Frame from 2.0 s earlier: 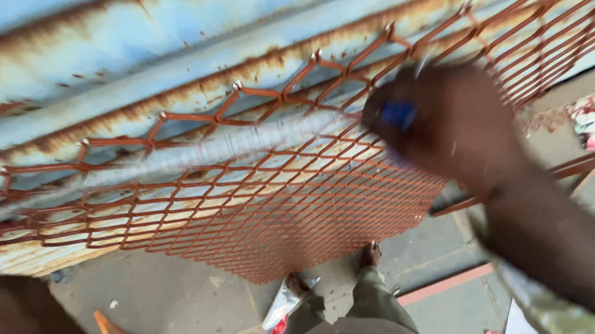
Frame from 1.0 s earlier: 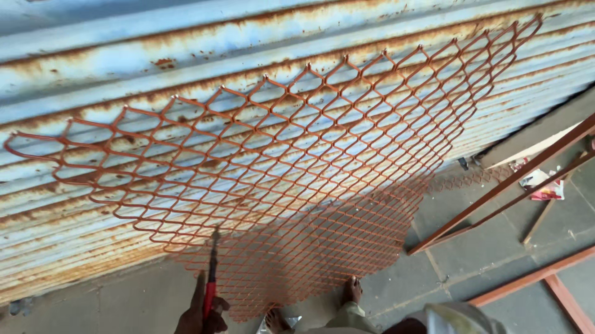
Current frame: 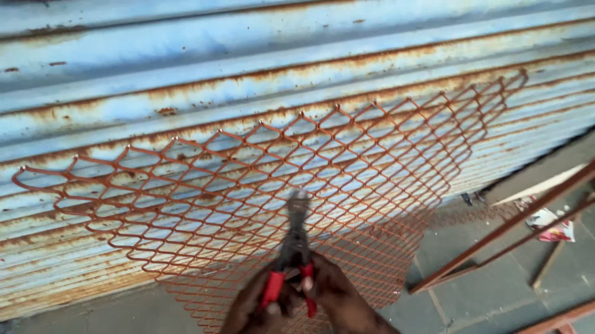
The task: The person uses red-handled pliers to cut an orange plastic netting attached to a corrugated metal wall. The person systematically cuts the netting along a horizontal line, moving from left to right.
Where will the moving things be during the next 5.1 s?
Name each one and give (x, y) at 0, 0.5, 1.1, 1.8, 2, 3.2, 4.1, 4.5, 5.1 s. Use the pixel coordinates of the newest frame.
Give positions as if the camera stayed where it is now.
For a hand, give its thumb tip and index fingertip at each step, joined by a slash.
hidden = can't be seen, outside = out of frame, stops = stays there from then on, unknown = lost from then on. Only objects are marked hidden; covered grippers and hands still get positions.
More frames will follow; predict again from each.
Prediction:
red-handled cutting pliers: (294, 252) (304, 208) (303, 204) (302, 196) stops
left hand: (268, 304)/(280, 257) (294, 244)/(297, 216) (294, 235)/(293, 210) (296, 226)/(295, 204) (300, 223)/(304, 211) (312, 224)/(300, 210) (306, 217)/(298, 213) (324, 232)/(302, 204) (327, 240)/(299, 207)
right hand: (301, 276)/(299, 254) (307, 227)/(300, 209) (308, 222)/(301, 201) (307, 213)/(300, 201) (305, 213)/(299, 207) (311, 215)/(304, 208) (309, 213)/(302, 200) stops

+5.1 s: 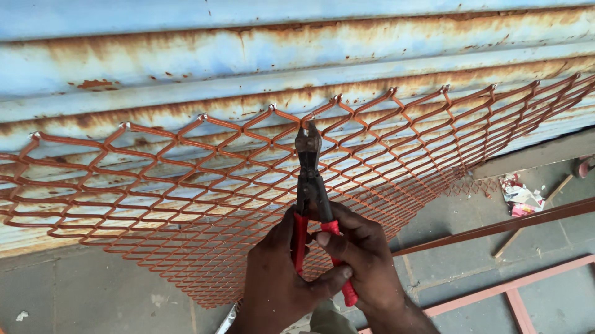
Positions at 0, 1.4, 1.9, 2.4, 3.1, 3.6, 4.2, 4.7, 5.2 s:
red-handled cutting pliers: (312, 201) (328, 200) (333, 192) (327, 183) (349, 203) (350, 218) (347, 202) (345, 198) (338, 200)
left hand: (345, 271)/(307, 217) (343, 255)/(332, 225) (360, 216)/(311, 203) (350, 224)/(326, 215) (354, 252)/(356, 234) (349, 253)/(352, 230) (352, 237)/(355, 213) (347, 233)/(354, 212) (347, 220)/(348, 206)
right hand: (324, 237)/(310, 209) (352, 263)/(311, 247) (335, 253)/(321, 240) (329, 241)/(331, 237) (377, 262)/(368, 250) (371, 259)/(371, 264) (365, 241)/(367, 246) (362, 235)/(364, 242) (357, 242)/(354, 239)

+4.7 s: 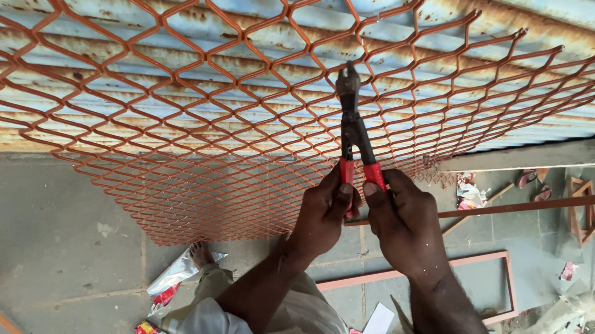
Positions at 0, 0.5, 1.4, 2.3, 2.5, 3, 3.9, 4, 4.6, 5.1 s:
red-handled cutting pliers: (355, 146) (352, 144) (338, 147) (340, 142) (343, 143) (350, 138) (332, 132) (338, 131) (322, 202) (322, 164)
left hand: (348, 182)/(357, 164) (361, 164)/(360, 153) (360, 174)/(353, 161) (361, 172)/(352, 147) (360, 166)/(352, 153) (369, 149)/(359, 155) (356, 140)/(347, 145) (333, 131)/(338, 148) (322, 200)/(320, 199) (319, 184)/(311, 158)
right hand: (368, 185)/(366, 193) (362, 191)/(358, 189) (339, 210)/(339, 187) (346, 213)/(359, 173) (350, 226)/(373, 155) (360, 213)/(363, 167) (330, 201)/(344, 192) (341, 206)/(360, 198) (329, 248)/(332, 216) (335, 203)/(327, 184)

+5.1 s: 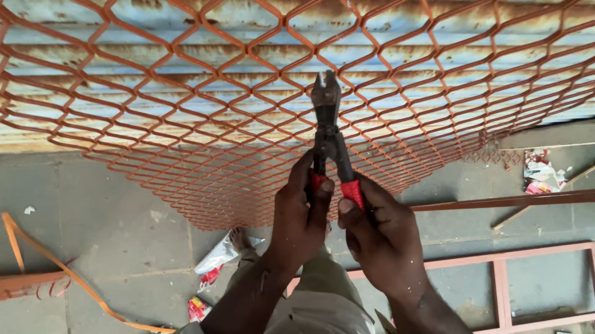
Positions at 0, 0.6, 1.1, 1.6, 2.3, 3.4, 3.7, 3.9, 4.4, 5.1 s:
red-handled cutting pliers: (330, 158) (330, 146) (328, 146) (326, 148) (363, 152) (345, 167) (340, 160) (339, 160) (332, 156) (327, 144)
left hand: (327, 181)/(318, 151) (325, 167)/(317, 136) (360, 167)/(321, 170) (345, 150)/(304, 160) (364, 209)/(385, 187) (339, 199)/(327, 154) (332, 182)/(327, 143) (346, 174)/(339, 165) (343, 172)/(337, 175) (342, 153)/(329, 159)
right hand: (343, 203)/(337, 180) (342, 191)/(331, 178) (353, 187)/(330, 168) (317, 209)/(302, 209) (367, 202)/(377, 186) (350, 216)/(341, 206) (347, 210)/(341, 203) (341, 209)/(340, 207) (324, 248)/(343, 172) (324, 208)/(342, 175)

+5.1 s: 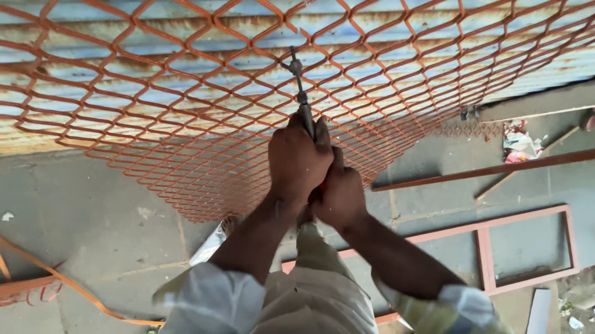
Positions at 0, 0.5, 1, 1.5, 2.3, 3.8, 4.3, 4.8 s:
red-handled cutting pliers: (307, 121) (334, 123) (307, 159) (306, 149) (303, 140) (294, 138) (327, 141) (316, 171)
left hand: (322, 128)/(310, 136) (317, 160)/(329, 144) (297, 175)/(309, 163) (295, 162)/(307, 148) (292, 154)/(304, 141) (312, 156)/(286, 155) (310, 168)/(325, 161) (312, 189)/(312, 165)
right hand: (309, 185)/(324, 151) (356, 187)/(355, 174) (326, 203)/(333, 219) (322, 191)/(327, 209) (318, 185)/(323, 204) (282, 194)/(281, 192) (334, 196)/(341, 186) (324, 220)/(322, 208)

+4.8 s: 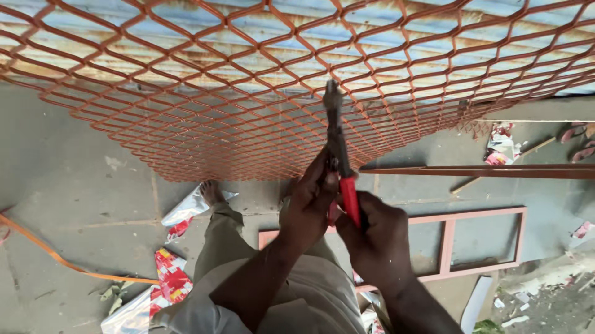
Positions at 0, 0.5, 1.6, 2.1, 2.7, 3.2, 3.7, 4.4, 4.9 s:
red-handled cutting pliers: (339, 156) (342, 131) (341, 128) (323, 124) (354, 143) (330, 175) (320, 137) (320, 128) (301, 129)
left hand: (330, 176)/(331, 147) (335, 146)/(335, 115) (365, 148)/(347, 145) (350, 139)/(323, 141) (345, 150)/(356, 144) (330, 190)/(324, 165) (315, 156)/(306, 122) (350, 159)/(313, 147) (330, 153)/(300, 150)
right hand: (343, 214)/(342, 200) (337, 186)/(336, 176) (341, 201)/(354, 158) (319, 200)/(330, 155) (362, 206)/(373, 168) (342, 224)/(345, 237) (332, 189)/(328, 197) (325, 191)/(319, 179) (279, 190)/(278, 186)

